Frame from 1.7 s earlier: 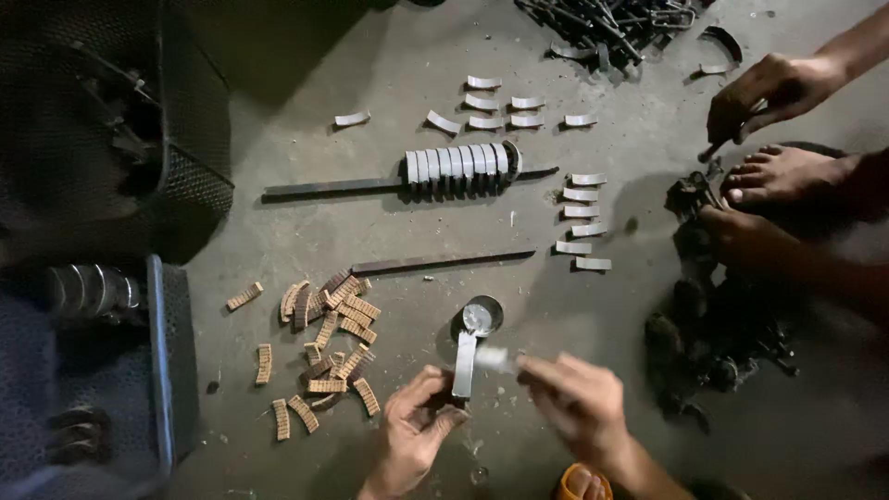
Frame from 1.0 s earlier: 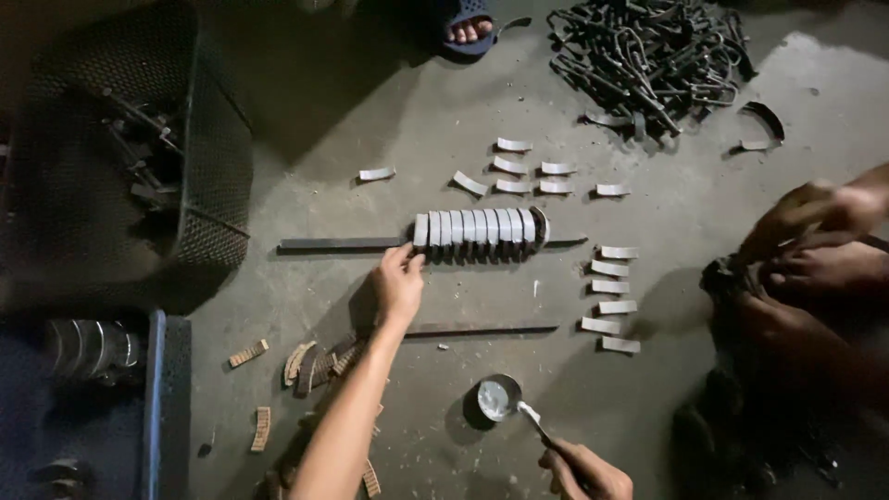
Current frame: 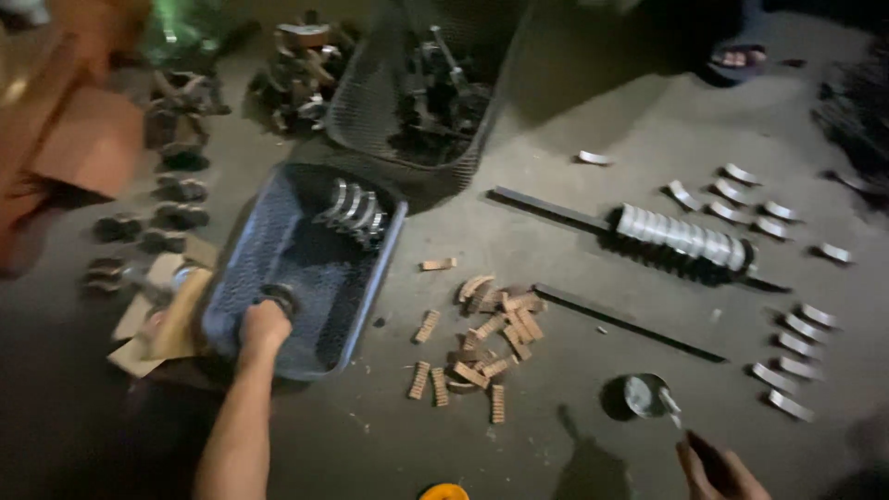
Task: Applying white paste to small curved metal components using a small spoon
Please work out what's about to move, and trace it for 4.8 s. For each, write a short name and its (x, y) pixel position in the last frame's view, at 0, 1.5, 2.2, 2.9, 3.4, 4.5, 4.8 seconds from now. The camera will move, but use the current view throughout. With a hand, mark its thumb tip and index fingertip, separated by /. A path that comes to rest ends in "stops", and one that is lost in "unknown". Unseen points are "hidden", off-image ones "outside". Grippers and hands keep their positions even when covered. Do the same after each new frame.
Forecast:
small metal spoon: (686, 432) (711, 453) (717, 480) (711, 466) (711, 463) (658, 456) (676, 413)
curved metal brake shoe: (278, 297) (704, 428) (701, 431) (694, 464) (693, 471) (617, 218) (618, 215)
left hand: (284, 323)/(281, 320) (671, 471)/(671, 464) (666, 478)/(666, 463) (641, 491)/(656, 480) outside/(650, 482) (600, 242)/(601, 232) (560, 303)/(568, 293)
right hand: (685, 453)/(694, 446) (715, 467)/(699, 465) (721, 496)/(718, 494) (721, 483)/(709, 492) (727, 477)/(712, 488) (666, 483)/(659, 472) (679, 437)/(678, 423)

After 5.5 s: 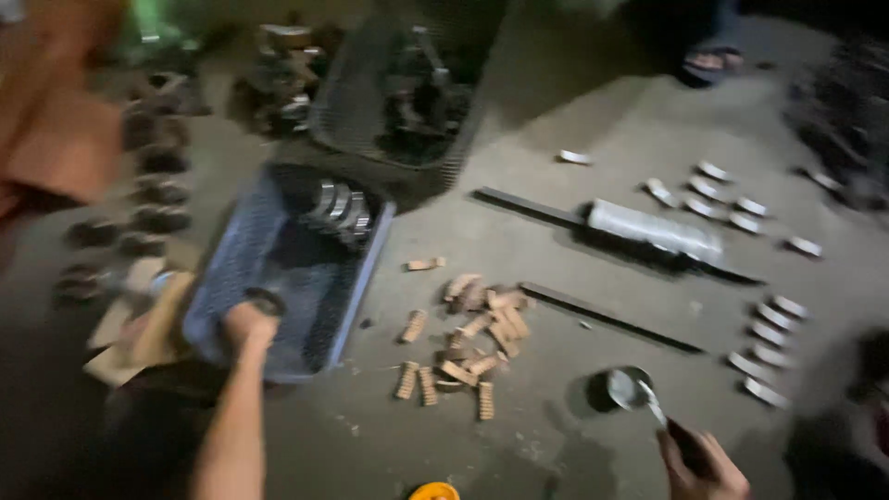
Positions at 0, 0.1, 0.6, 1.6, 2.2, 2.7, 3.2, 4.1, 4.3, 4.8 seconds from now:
small metal spoon: (664, 422) (678, 423) (701, 420) (701, 483) (700, 473) (695, 465) (700, 464) (660, 443) (671, 420) (653, 412)
curved metal brake shoe: (264, 301) (268, 298) (508, 366) (635, 416) (645, 431) (638, 456) (637, 461) (576, 221) (581, 214) (581, 214)
left hand: (266, 320)/(258, 320) (266, 315)/(257, 313) (506, 405)/(512, 389) (649, 470)/(651, 458) (649, 484)/(647, 465) (628, 491)/(645, 472) (620, 493)/(643, 479) (563, 248)/(570, 238) (520, 298)/(526, 292) (265, 322)/(254, 321)
right hand: (666, 445)/(677, 434) (673, 444)/(683, 431) (714, 445)/(696, 453) outside (715, 494)/(706, 488) (708, 483)/(695, 488) (721, 474)/(704, 480) (671, 461)/(659, 461) (680, 436)/(669, 443) (653, 422)/(652, 420)

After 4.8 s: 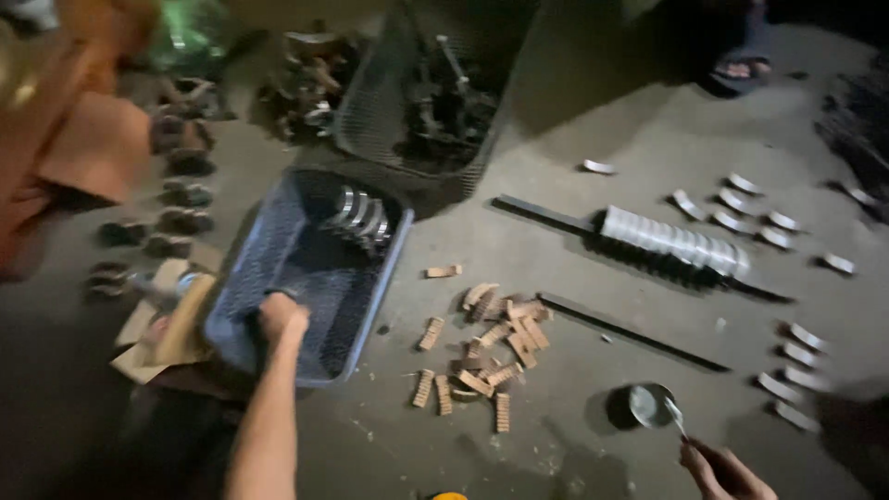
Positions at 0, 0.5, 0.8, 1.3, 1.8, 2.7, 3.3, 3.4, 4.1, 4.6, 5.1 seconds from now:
small metal spoon: (683, 433) (742, 443) (772, 458) (750, 471) (757, 495) (752, 473) (746, 436) (720, 446) (711, 443) (703, 454) (697, 450)
curved metal brake shoe: (282, 297) (478, 320) (716, 412) (786, 454) (781, 451) (768, 488) (670, 387) (615, 292) (635, 220) stops
pile of tan lining pads: (489, 347) (489, 347) (489, 347) (489, 347) (489, 347) (489, 347) (489, 347) (489, 347) (489, 347) (489, 347) (519, 349)
left hand: (297, 310)/(287, 308) (453, 352)/(463, 345) (664, 446)/(676, 432) (724, 495)/(718, 474) (719, 495)/(713, 467) outside/(701, 492) (618, 411)/(632, 410) (582, 319)/(588, 321) (584, 280)/(589, 269) (465, 327)/(459, 303) (542, 336)/(544, 318)
right hand: (683, 444)/(681, 441) (744, 461)/(745, 450) (784, 483)/(764, 493) (757, 489)/(739, 483) outside (765, 492)/outside (744, 463)/(752, 443) (725, 477)/(725, 459) (717, 469)/(713, 456) (707, 481)/(711, 471) (706, 481)/(708, 470)

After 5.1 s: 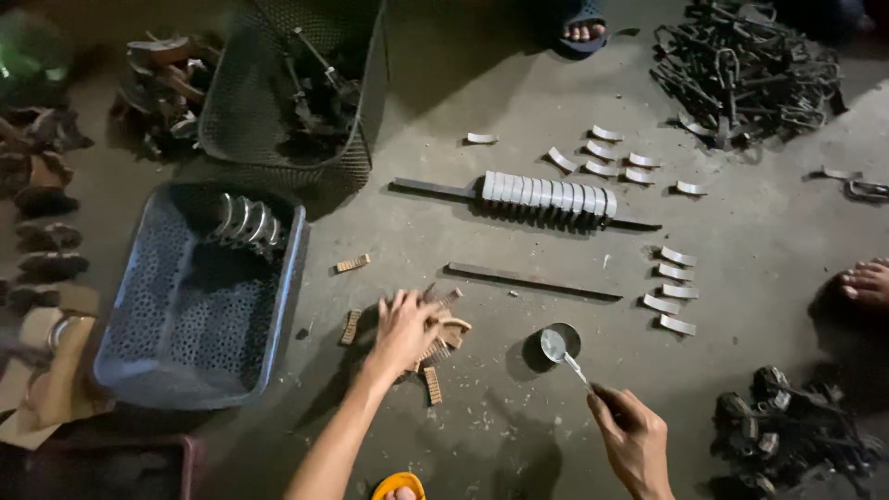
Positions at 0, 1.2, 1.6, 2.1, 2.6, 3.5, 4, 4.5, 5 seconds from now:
small metal spoon: (583, 379) (583, 378) (580, 379) (589, 374) (573, 383) (588, 364) (556, 352) (589, 322) (572, 348)
curved tan lining pad: hidden hidden (389, 323) (418, 316) (544, 351) (546, 363) (544, 397) (557, 355) (534, 338)
pile of tan lining pads: (424, 337) (411, 362) (422, 369) stops
left hand: (442, 319)/(441, 302) (372, 316)/(367, 301) (385, 326)/(382, 324) (411, 330)/(406, 318) (535, 383)/(524, 375) (535, 391)/(521, 385) (537, 372)/(548, 342) (540, 380)/(541, 365) (526, 370)/(517, 360)
right hand: (594, 403)/(595, 393) (590, 397)/(588, 388) (586, 399)/(586, 390) (594, 391)/(594, 381) (578, 397)/(567, 408) (597, 380)/(593, 375) (568, 378)/(560, 365) (592, 348)/(581, 341) (585, 368)/(575, 366)

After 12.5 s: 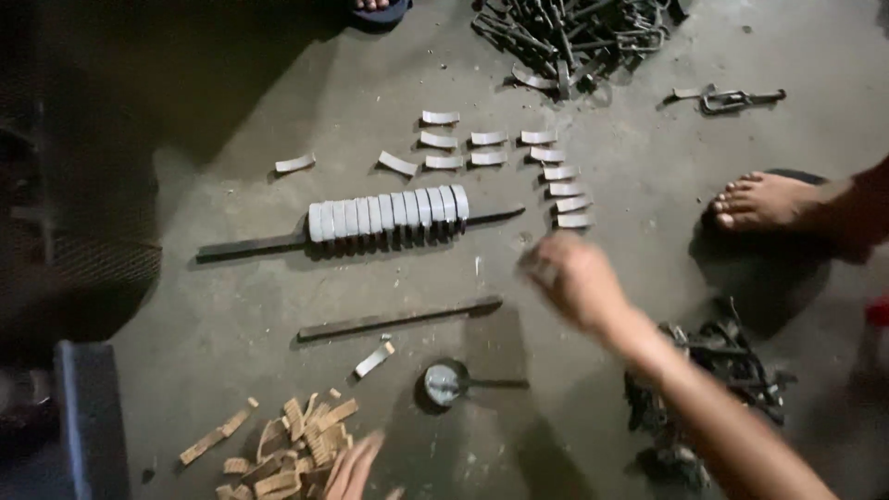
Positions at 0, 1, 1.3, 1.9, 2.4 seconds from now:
small metal spoon: (489, 383) (461, 391) (467, 387) (465, 401) (475, 396)
curved tan lining pad: (374, 360) (369, 348) (368, 345) (521, 295) (538, 296)
left hand: (401, 489)/(381, 442) (369, 367)/(344, 340) (355, 364)/(348, 351) (508, 307)/(505, 292) (405, 326)/(406, 321)
right hand: (524, 269)/(523, 265) (481, 411)/(475, 396) (479, 407)/(480, 396) (474, 417)/(474, 401) (491, 421)/(493, 401)

